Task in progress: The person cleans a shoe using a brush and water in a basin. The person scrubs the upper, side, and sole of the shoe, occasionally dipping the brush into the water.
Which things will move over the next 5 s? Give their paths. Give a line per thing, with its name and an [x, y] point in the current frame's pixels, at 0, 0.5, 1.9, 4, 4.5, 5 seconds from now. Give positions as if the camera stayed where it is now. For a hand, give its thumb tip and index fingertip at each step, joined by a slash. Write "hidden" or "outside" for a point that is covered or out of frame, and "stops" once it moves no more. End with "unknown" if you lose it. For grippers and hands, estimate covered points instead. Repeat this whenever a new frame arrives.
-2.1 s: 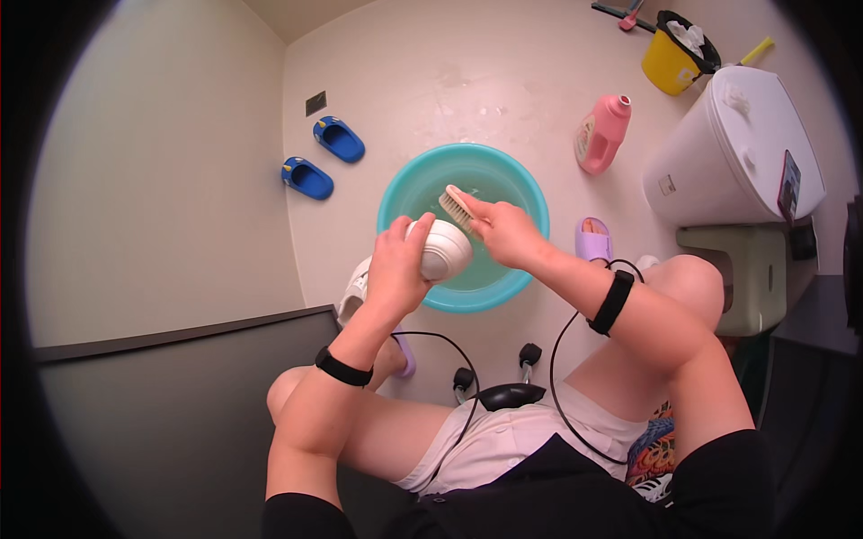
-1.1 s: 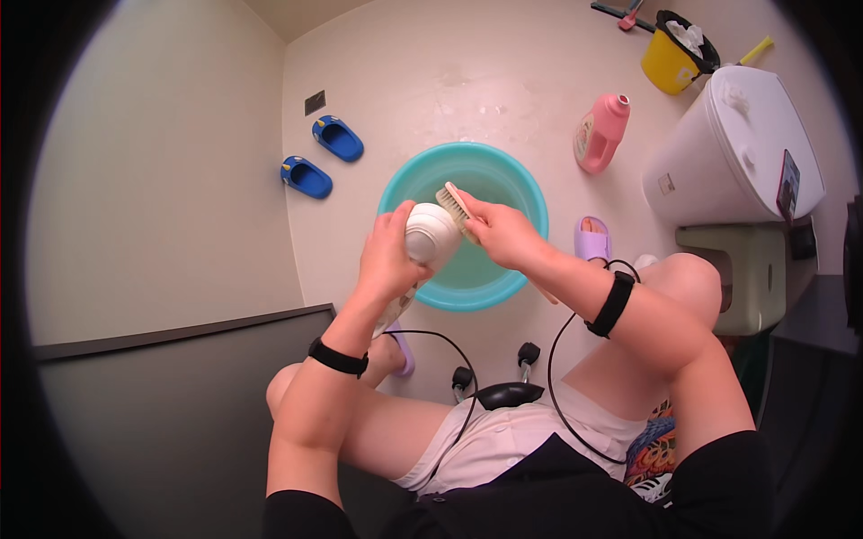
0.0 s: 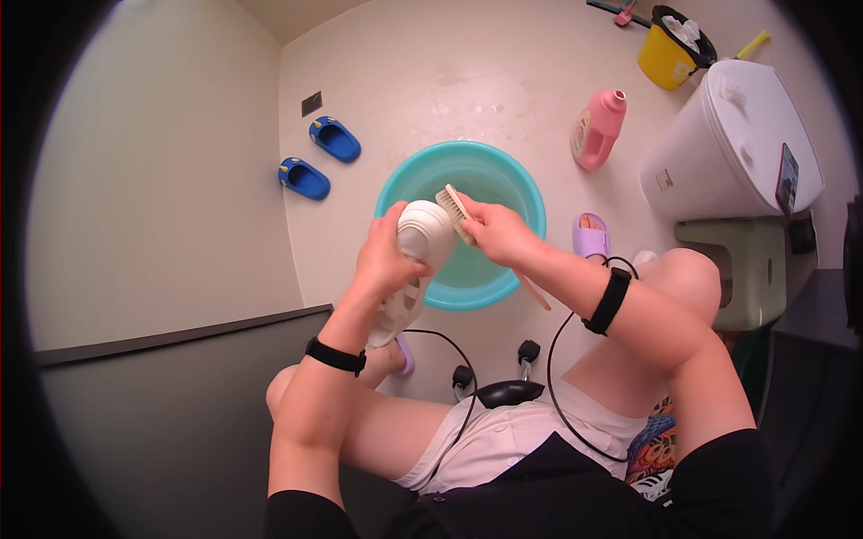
white platform shoe: [409, 269] [409, 270] [385, 256] [398, 258] stops
long-handled scrub brush: [457, 212] hidden [469, 246] [436, 192] stops
left hand: [426, 271]/[404, 206] [427, 269]/[403, 205] [400, 254]/[366, 193] [410, 260]/[380, 198] [410, 250]/[382, 195] [405, 239]/[374, 195]

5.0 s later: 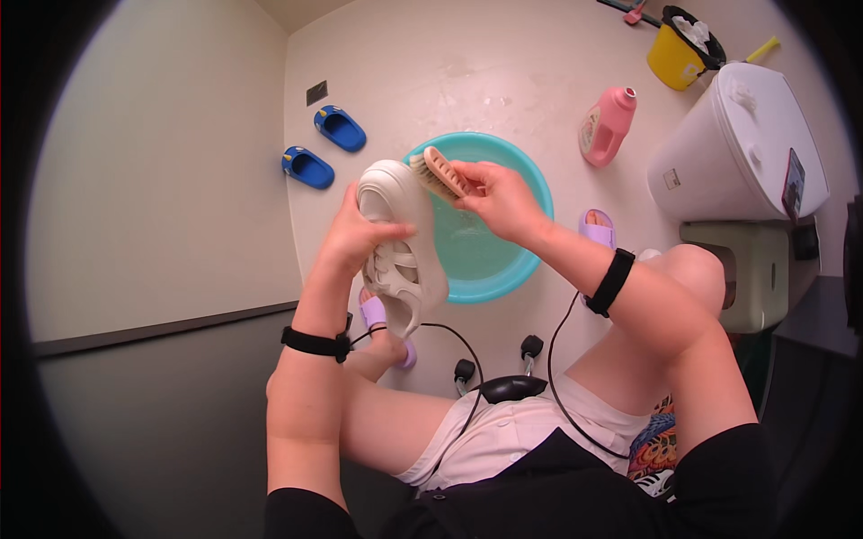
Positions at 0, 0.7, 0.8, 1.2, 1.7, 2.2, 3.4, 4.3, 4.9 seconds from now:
long-handled scrub brush: [444, 175] [440, 167] [442, 179] [448, 176] [459, 180] [466, 192] [459, 178] [449, 187] [469, 187]
left hand: [413, 228]/[383, 182] [422, 234]/[392, 183] [425, 236]/[395, 184] [414, 238]/[385, 179] [415, 246]/[387, 179] [416, 251]/[399, 182] [416, 252]/[409, 185] [416, 254]/[401, 183] [415, 252]/[395, 180]
right hand: [459, 206]/[446, 174] [458, 197]/[446, 164] [457, 203]/[445, 172] [464, 205]/[451, 176] [474, 207]/[458, 180] [480, 210]/[463, 187] [480, 195]/[458, 175] [471, 198]/[447, 179] [486, 210]/[472, 190]

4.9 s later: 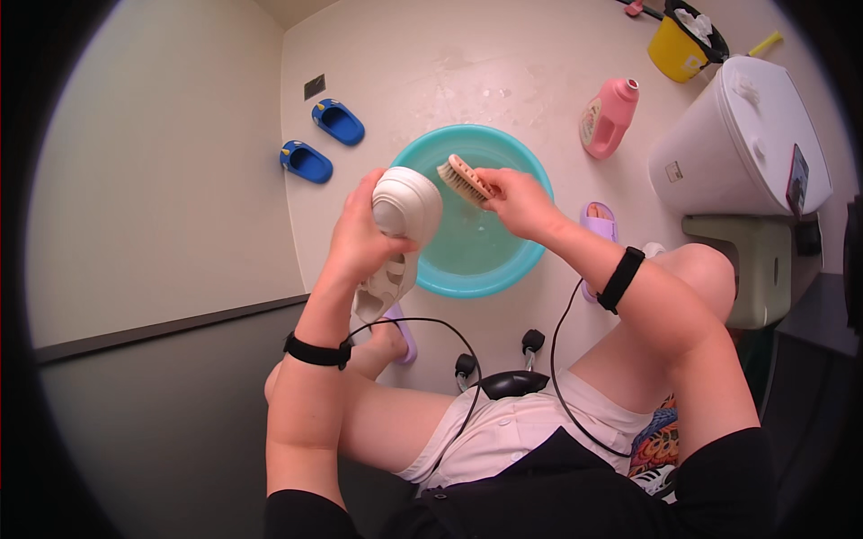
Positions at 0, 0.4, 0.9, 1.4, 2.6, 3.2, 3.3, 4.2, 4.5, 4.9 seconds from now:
white platform shoe: [395, 243] [401, 246] [399, 247] [390, 242] [403, 251] [413, 249] [414, 248] [417, 258] [422, 262] [429, 266]
long-handled scrub brush: [467, 181] [436, 172] [453, 199] [487, 223] [443, 173] [439, 181] [445, 186] [451, 189] [450, 186] [439, 172]
left hand: [412, 248]/[390, 175] [418, 249]/[394, 179] [414, 241]/[386, 179] [405, 236]/[365, 174] [422, 247]/[387, 181] [430, 238]/[396, 182] [429, 236]/[396, 182] [437, 259]/[411, 186] [436, 267]/[418, 195] [444, 271]/[421, 200]
right hand: [483, 204]/[469, 184] [455, 192]/[439, 166] [471, 219]/[450, 193] [487, 240]/[488, 232] [454, 180]/[437, 157] [457, 202]/[440, 173] [463, 208]/[447, 178] [466, 204]/[452, 179] [465, 202]/[453, 181] [452, 187]/[440, 165]

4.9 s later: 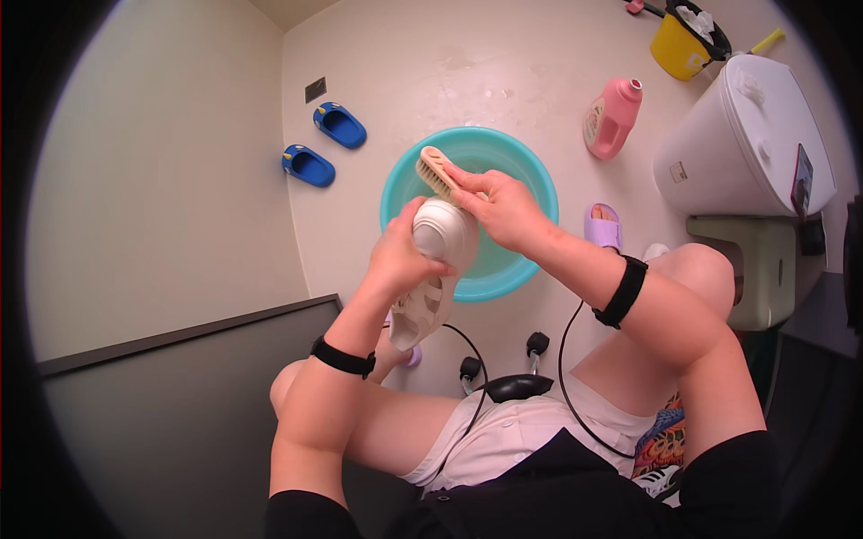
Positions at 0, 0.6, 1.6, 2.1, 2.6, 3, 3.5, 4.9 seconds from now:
white platform shoe: [433, 271] [410, 251] [416, 260] [425, 268] [411, 260] [407, 251] [372, 235] [407, 253]
long-handled scrub brush: [442, 177] [462, 214] [454, 194] [443, 191] [435, 183] [452, 211] [500, 233] [455, 191]
left hand: [448, 275]/[425, 205] [421, 234]/[392, 186] [429, 263]/[412, 194] [444, 284]/[436, 211] [427, 253]/[401, 190] [411, 231]/[386, 187] [387, 223]/[347, 168] [426, 251]/[397, 185]
right hand: [456, 192]/[443, 169] [476, 229]/[462, 203] [467, 207]/[453, 183] [454, 200]/[443, 181] [451, 200]/[438, 172] [465, 228]/[451, 200] [508, 244]/[501, 238] [476, 209]/[458, 184]

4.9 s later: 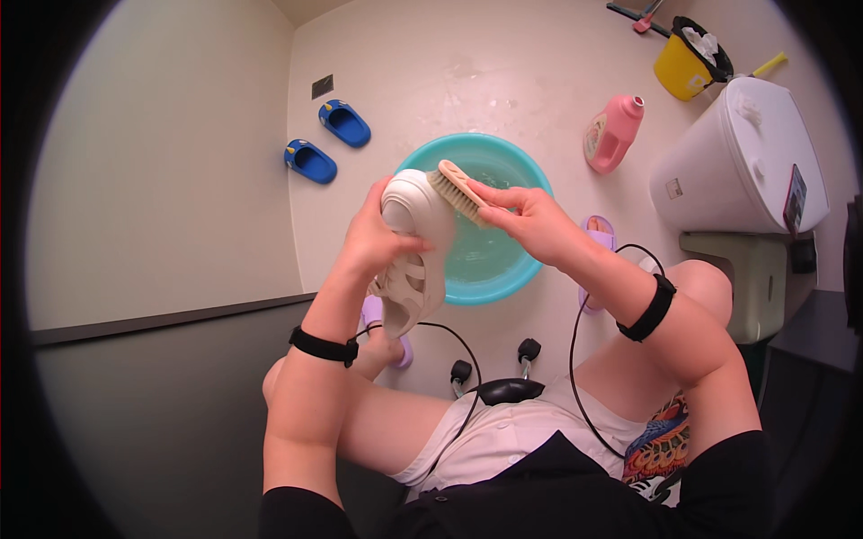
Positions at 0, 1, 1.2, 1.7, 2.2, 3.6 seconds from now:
white platform shoe: [411, 251] [414, 245] [424, 250] [406, 235] [404, 233] [391, 231]
long-handled scrub brush: [464, 193] [470, 192] [447, 173] [468, 216] [462, 227] [459, 225]
left hand: [430, 249]/[405, 183] [422, 226]/[398, 183] [432, 229]/[410, 183] [398, 205]/[382, 176] [388, 199]/[379, 180] [367, 196]/[359, 177]
right hand: [483, 211]/[466, 185] [483, 217]/[470, 187] [468, 202]/[455, 170] [486, 241]/[469, 212] [484, 252]/[463, 222] [486, 242]/[461, 215]

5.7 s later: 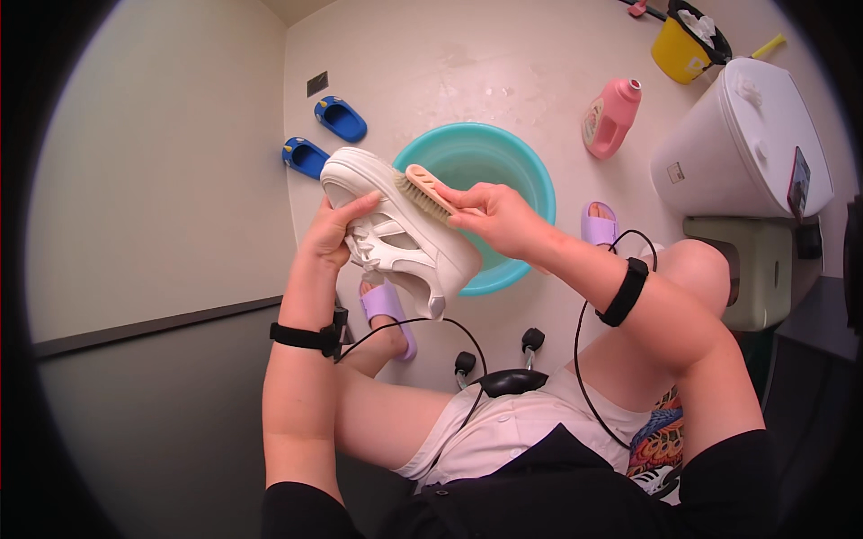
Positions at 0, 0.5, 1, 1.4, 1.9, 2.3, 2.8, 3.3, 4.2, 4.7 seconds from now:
white platform shoe: [399, 229] [361, 225] [363, 223] [386, 232] [400, 224] [362, 208] [358, 207] [361, 202] [366, 198] [395, 211]
long-handled scrub brush: [430, 194] [498, 233] [493, 228] [444, 162] [426, 177] [457, 211] [447, 200] [456, 178] [471, 180] [463, 199]
left hand: [377, 196]/[367, 177] [351, 203]/[325, 179] [363, 200]/[332, 169] [394, 211]/[362, 168] [396, 195]/[372, 161] [337, 176]/[319, 165] [323, 180]/[309, 172] [316, 175]/[318, 171] [322, 173]/[327, 169] [349, 168]/[366, 171]
right hand: [452, 220]/[436, 190] [516, 240]/[499, 232] [506, 236]/[491, 226] [462, 180]/[443, 149] [448, 207]/[427, 156] [484, 231]/[455, 198] [465, 228]/[446, 173] [469, 210]/[462, 153] [464, 209]/[471, 180] [450, 201]/[447, 224]

